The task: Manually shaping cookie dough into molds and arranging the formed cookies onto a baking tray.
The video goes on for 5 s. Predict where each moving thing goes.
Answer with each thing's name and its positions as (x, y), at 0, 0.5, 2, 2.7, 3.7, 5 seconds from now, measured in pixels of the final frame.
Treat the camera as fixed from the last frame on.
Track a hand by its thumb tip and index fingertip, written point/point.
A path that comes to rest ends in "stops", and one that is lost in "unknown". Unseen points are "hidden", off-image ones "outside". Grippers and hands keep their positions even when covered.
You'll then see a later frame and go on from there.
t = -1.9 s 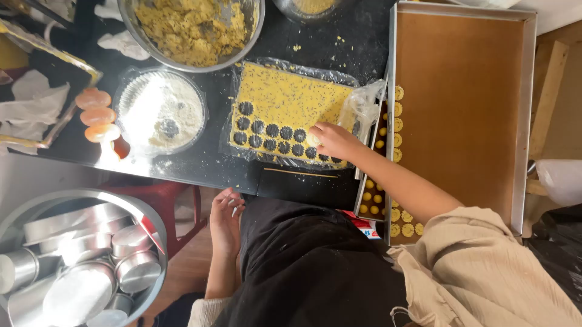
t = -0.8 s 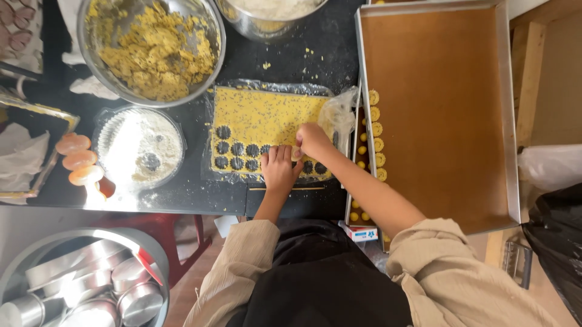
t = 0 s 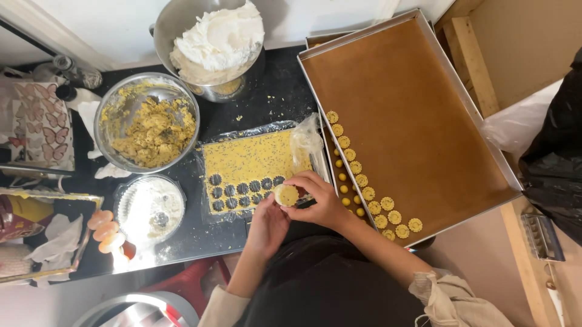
cream plastic fluted cookie cutter: (286, 195) (285, 195) (292, 193) (297, 189) (296, 195) (300, 201)
round yellow speckled cookie: (287, 195) (285, 194) (301, 193) (309, 183) stops
left hand: (271, 194)/(289, 188) (269, 189)/(283, 187) (274, 193)/(291, 183) (280, 195)/(294, 189) (293, 209)/(292, 207) (308, 211)/(300, 213)
right hand: (286, 206)/(287, 182) (286, 202)/(287, 180) (292, 212)/(304, 162) (301, 211)/(314, 171) (307, 209)/(314, 178) (320, 192)/(311, 179)

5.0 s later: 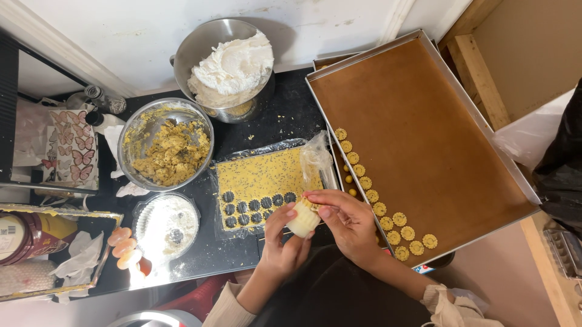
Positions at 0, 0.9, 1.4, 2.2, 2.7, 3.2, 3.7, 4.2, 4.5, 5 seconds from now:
cream plastic fluted cookie cutter: (303, 220) (301, 213) (301, 217) (300, 231) (272, 232) (280, 227) (281, 228) (281, 220) (297, 228) (288, 229)
round yellow speckled cookie: (311, 203) (307, 200) (309, 203) (301, 208) (400, 196) (393, 206) (391, 205) (392, 209) stops
left hand: (312, 229)/(303, 231) (293, 222)/(285, 237) (286, 225)/(294, 229) (279, 249)/(307, 241) (273, 243)/(268, 245) (281, 239)/(278, 241) (282, 238)/(277, 239) (272, 229)/(269, 224) (283, 229)/(296, 217) (286, 231)/(296, 219)
right hand: (322, 210)/(313, 198) (318, 204)/(309, 190) (316, 209)/(307, 193) (318, 200)/(302, 199) (400, 197)/(398, 189) (392, 205)/(392, 198) (391, 204)/(392, 198) (371, 203)/(377, 190) (300, 243)/(296, 213) (292, 239)/(283, 219)

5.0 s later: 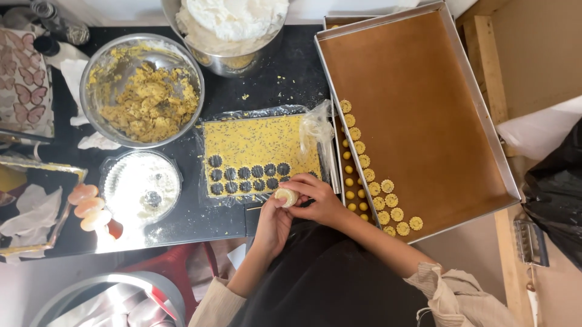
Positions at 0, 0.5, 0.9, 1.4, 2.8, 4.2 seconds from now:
cream plastic fluted cookie cutter: (286, 196) (285, 176) (296, 166) (295, 168) (291, 170) (309, 178)
left hand: (282, 199)/(293, 186) (261, 191)/(285, 185) (245, 209)/(260, 202) (246, 211)/(259, 204) (295, 175)/(286, 163) (295, 173)/(311, 168)
right hand: (289, 207)/(282, 185) (286, 189)/(280, 163) (298, 175)/(292, 161) (296, 175)/(288, 161) (294, 169)/(291, 165) (304, 191)/(307, 163)

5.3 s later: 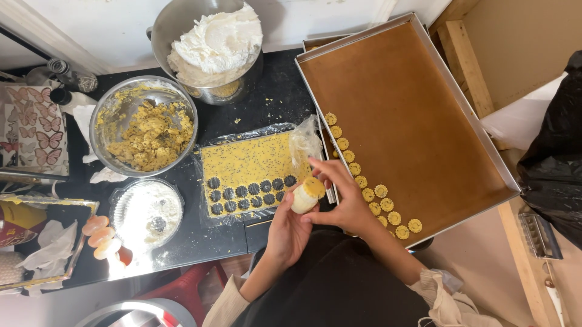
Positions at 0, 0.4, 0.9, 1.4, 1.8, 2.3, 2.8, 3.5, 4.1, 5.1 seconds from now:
cream plastic fluted cookie cutter: (306, 198) (304, 200) (304, 205) (305, 208) (305, 212) (308, 214) (304, 220) (308, 218) (308, 197) (310, 208)
round yellow speckled cookie: (314, 187) (316, 189) (315, 191) (318, 193) (317, 198) (318, 202) (317, 204) (319, 201) hidden (320, 189)
left hand: (288, 193)/(305, 181) (297, 206)/(301, 186) (303, 215)/(299, 192) (311, 221)/(299, 195) (315, 224)/(295, 205) (309, 222)/(304, 223) (309, 230)/(318, 234) (307, 234)/(322, 232) (305, 206)/(316, 187) (319, 222)/(302, 190)
right hand: (302, 219)/(306, 168) (311, 207)/(315, 179) (317, 201)/(316, 182) (318, 201)/(316, 181) (313, 211)/(314, 183) (314, 220)/(316, 186) (321, 214)/(315, 191) (321, 215)/(316, 191) (325, 183)/(316, 179) (327, 201)/(324, 182)

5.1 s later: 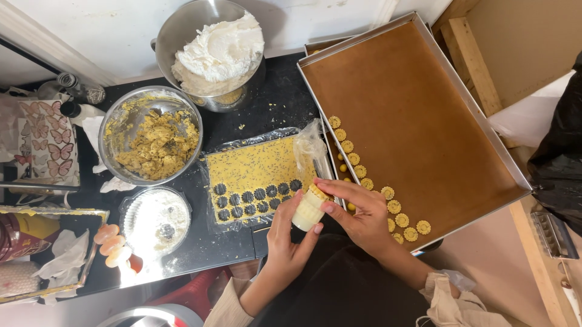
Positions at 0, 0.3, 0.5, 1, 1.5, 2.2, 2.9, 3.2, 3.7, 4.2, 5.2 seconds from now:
cream plastic fluted cookie cutter: (308, 212) (307, 207) (287, 215) (267, 213) (273, 215) (288, 222) (293, 233) (283, 238) (225, 244) (144, 224) (124, 228)
round yellow speckled cookie: (318, 192) (321, 185) (334, 175) (379, 179) (377, 180) (377, 177) (377, 177) (377, 177) (377, 177) hidden hidden
left hand: (318, 225)/(300, 193) (317, 221)/(299, 191) (294, 225)/(280, 199) (266, 221)/(262, 200) (272, 222)/(268, 201) (273, 228)/(294, 209) (265, 244)/(292, 211) (278, 252)/(284, 216) (208, 260)/(230, 235) (224, 315)/(220, 307) outside
right hand: (325, 204)/(322, 185) (334, 184)/(323, 177) (347, 172)/(336, 167) (377, 177)/(379, 171) (379, 179)/(380, 172) (339, 201)/(339, 181) (299, 243)/(290, 217) (290, 245)/(280, 222) (235, 258)/(217, 235) (142, 239)/(139, 223) (123, 220)/(125, 219)

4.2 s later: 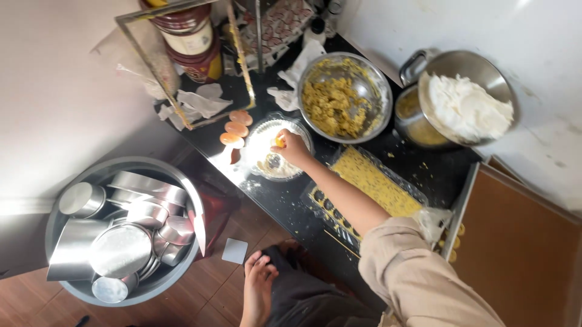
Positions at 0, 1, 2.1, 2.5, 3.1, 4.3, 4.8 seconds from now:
cream plastic fluted cookie cutter: (280, 142) (271, 131) (270, 135) (279, 144) (280, 139) (292, 142) (314, 149)
left hand: (260, 262)/(258, 251) (229, 272)/(232, 265) (230, 262)/(234, 256) (232, 257)/(235, 252) (233, 253)/(236, 248) (246, 248)/(250, 243) (237, 257)/(239, 252)
right hand: (269, 149)/(277, 137) (279, 127)/(276, 126) (270, 143)/(269, 127) (277, 153)/(277, 138) (278, 146)/(275, 132) (283, 144)/(292, 136) (320, 138)/(313, 148)

